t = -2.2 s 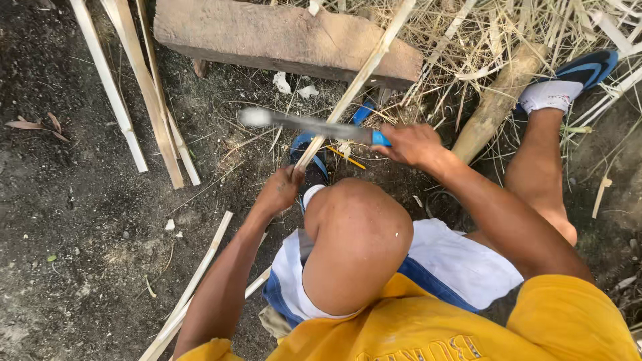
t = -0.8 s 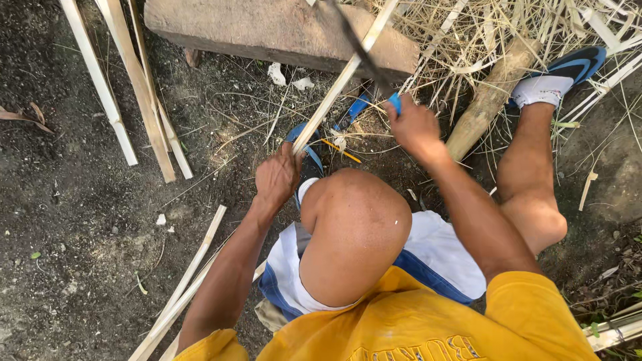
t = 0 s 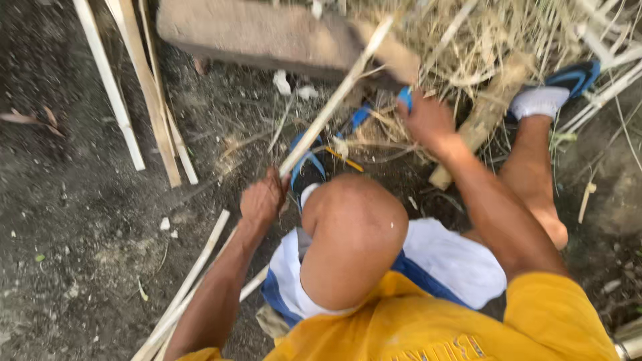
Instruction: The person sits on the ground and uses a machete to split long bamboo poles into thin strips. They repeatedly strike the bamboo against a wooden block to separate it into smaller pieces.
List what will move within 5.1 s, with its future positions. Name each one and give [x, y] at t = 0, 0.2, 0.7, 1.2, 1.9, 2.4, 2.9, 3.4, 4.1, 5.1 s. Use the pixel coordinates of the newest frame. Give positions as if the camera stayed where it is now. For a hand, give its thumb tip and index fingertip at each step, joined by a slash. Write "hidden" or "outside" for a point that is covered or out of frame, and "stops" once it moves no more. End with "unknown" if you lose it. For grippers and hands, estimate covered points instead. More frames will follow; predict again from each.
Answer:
machete with blue handle: [376, 62] [410, 65] [329, 101] [306, 134] [370, 55] [310, 90] [270, 122] [244, 121] [246, 114] [391, 69]
thin pale bamboo strip: [301, 148] [284, 158] [334, 100] [334, 95] [273, 180] [166, 312] outside outside outside hidden
long tan bamboo strip: [151, 50] [151, 50] [151, 50] [151, 50] [151, 50] [151, 50] [151, 50] [151, 50] [95, 16] [450, 65]
left hand: [288, 173]/[273, 178] [279, 174]/[264, 181] [292, 162]/[285, 162] [293, 154]/[295, 175] [323, 125]/[315, 108] [272, 197]/[266, 189] [265, 218]/[258, 213] [211, 149]/[192, 139] [174, 125]/[161, 119] [309, 149]/[296, 140]
right hand: [396, 112]/[411, 111] [411, 121]/[417, 110] [383, 131]/[398, 126] [363, 146]/[377, 137] [390, 105]/[400, 110] [351, 133]/[363, 135] [308, 148]/[326, 144] [288, 150]/[303, 142] [284, 145]/[302, 140] [415, 141]/[427, 118]

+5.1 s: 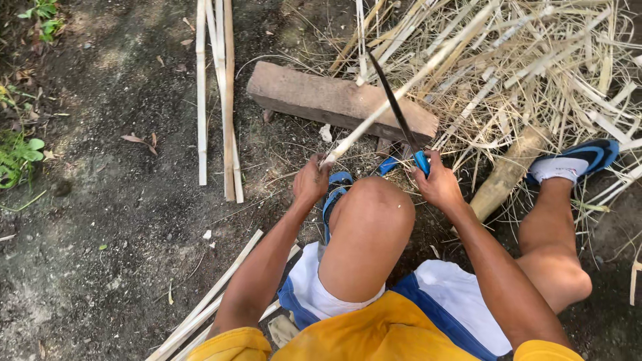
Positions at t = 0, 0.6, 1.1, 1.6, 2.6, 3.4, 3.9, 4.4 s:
machete with blue handle: [398, 112] [368, 122] [333, 144] [369, 113] [413, 98] [405, 94] [399, 89] [328, 158]
long tan bamboo strip: [411, 82] [407, 95] [402, 100] [393, 117] [390, 128] [377, 138] [370, 142] [381, 139]
left hand: [328, 162]/[320, 156] [355, 150]/[357, 159] [338, 167]/[336, 178] [346, 157]/[350, 168] [321, 185]/[321, 200] [346, 153]/[351, 167] [328, 184]/[331, 189] [327, 183]/[335, 189]
right hand: [415, 169]/[427, 154] [396, 164]/[409, 166] [382, 169]/[396, 168] [396, 147]/[408, 152] [434, 129]/[447, 138] [421, 131]/[435, 137] [415, 131]/[424, 134] [394, 151]/[405, 146]

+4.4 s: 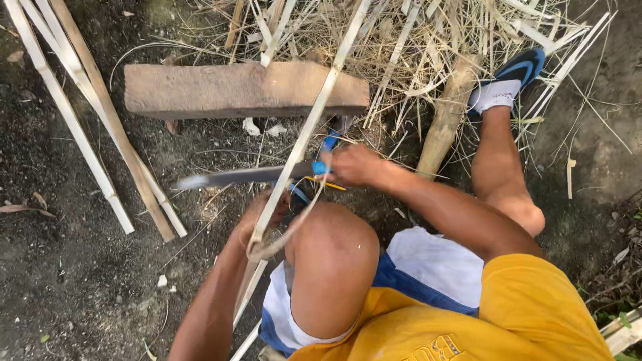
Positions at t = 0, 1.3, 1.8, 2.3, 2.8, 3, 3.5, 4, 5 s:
machete with blue handle: [261, 174] [342, 52] [344, 56] [278, 135] [301, 126] [349, 56] [365, 63] [339, 92] [340, 98]
long tan bamboo strip: [311, 125] [298, 144] [303, 147] [289, 164] [295, 158] [298, 147] [306, 94] [294, 156] [294, 156]
whitish bamboo sliver: hidden [270, 185] [260, 191] [260, 197] [265, 196] [259, 190] [263, 144] [263, 104] [340, 69]
left hand: [271, 194]/[282, 198] [244, 218]/[255, 220] [298, 151]/[303, 165] [275, 190]/[277, 204] [272, 198]/[280, 211] [270, 201]/[274, 215] [281, 176]/[281, 179] [238, 207]/[224, 199] [310, 119]/[312, 127]
right hand: [329, 143]/[338, 129] [375, 90]/[393, 88] [365, 97]/[380, 105] [327, 151]/[338, 139] [353, 133]/[367, 130] [375, 102]/[387, 108] [375, 114]/[383, 125] [350, 132]/[356, 143] [360, 147]/[360, 155]

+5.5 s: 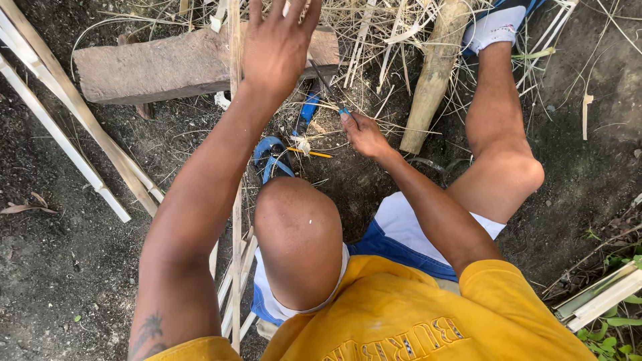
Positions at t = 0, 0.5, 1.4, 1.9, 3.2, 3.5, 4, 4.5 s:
machete with blue handle: [319, 75] [305, 66] [269, 92] [289, 44] [336, 18] [286, 60] [279, 72] [345, 8]
long tan bamboo strip: [237, 180] [237, 130] [267, 82] [277, 68] [273, 103] [269, 105] [267, 86] [276, 90]
left hand: [289, 36]/[312, 1] [241, 151]/[242, 153] [257, 168]/[254, 171] [267, 149]/[261, 148] [250, 193]/[252, 200] [256, 167]/[247, 160] [244, 179]/[237, 173] [242, 191]/[238, 188]
right hand: [344, 115]/[347, 132] [330, 113]/[340, 118] [313, 109]/[331, 101] [323, 83]/[342, 85] [353, 61]/[375, 67] [323, 105]/[340, 104] [323, 104]/[340, 98] [360, 57]/[380, 63]

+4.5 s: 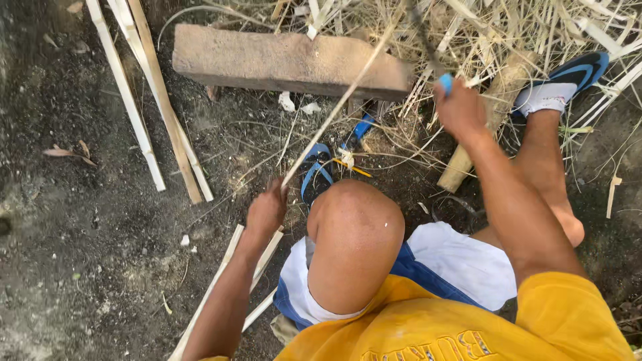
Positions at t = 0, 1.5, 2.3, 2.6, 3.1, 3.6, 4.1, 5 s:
machete with blue handle: [426, 42] [365, 57] [351, 97] [398, 63] [336, 111] [472, 30] [315, 140] [338, 108]
long tan bamboo strip: [343, 100] [287, 174] [203, 61] [326, 56] [364, 85] [355, 108] [335, 123] [341, 99]
left hand: [285, 187]/[281, 183] [309, 137]/[325, 135] [239, 107]/[240, 107] [302, 139]/[299, 143] [311, 165]/[305, 175] [285, 194]/[276, 194] [304, 160]/[298, 163] [306, 166]/[297, 163]
right hand: [430, 89]/[444, 97] [395, 103]/[406, 106] [387, 145]/[400, 154] [405, 128]/[417, 124] [380, 142]/[397, 137] [471, 63]/[484, 79] [371, 159]/[387, 153] [375, 150]/[395, 145]

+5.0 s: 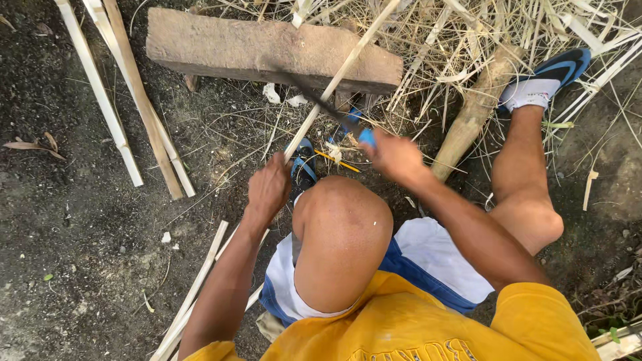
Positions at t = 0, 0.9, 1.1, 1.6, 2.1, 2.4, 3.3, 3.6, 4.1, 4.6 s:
machete with blue handle: [323, 104] [307, 116] [353, 71] [384, 42] [325, 108] [386, 37] [300, 151] [371, 56] [328, 85] [325, 90]
long tan bamboo strip: [326, 95] [332, 86] [331, 96] [328, 92] [349, 80] [326, 111] [341, 92] [335, 101] [332, 96] [302, 134]
left hand: [290, 163]/[281, 161] [290, 163]/[288, 170] [288, 175]/[286, 171] [282, 179]/[276, 181] [303, 150]/[298, 155] [290, 162]/[299, 175] [286, 163]/[278, 173] [281, 179]/[274, 186] [287, 173]/[284, 182] [279, 173]/[274, 177]
right hand: [360, 147]/[380, 143] [354, 149]/[371, 141] [375, 109]/[392, 109] [406, 84]/[426, 88] [378, 133]/[397, 126] [405, 79]/[420, 89] [363, 160]/[379, 148] [398, 97]/[418, 102] [360, 122]/[378, 117] [363, 128]/[383, 124]

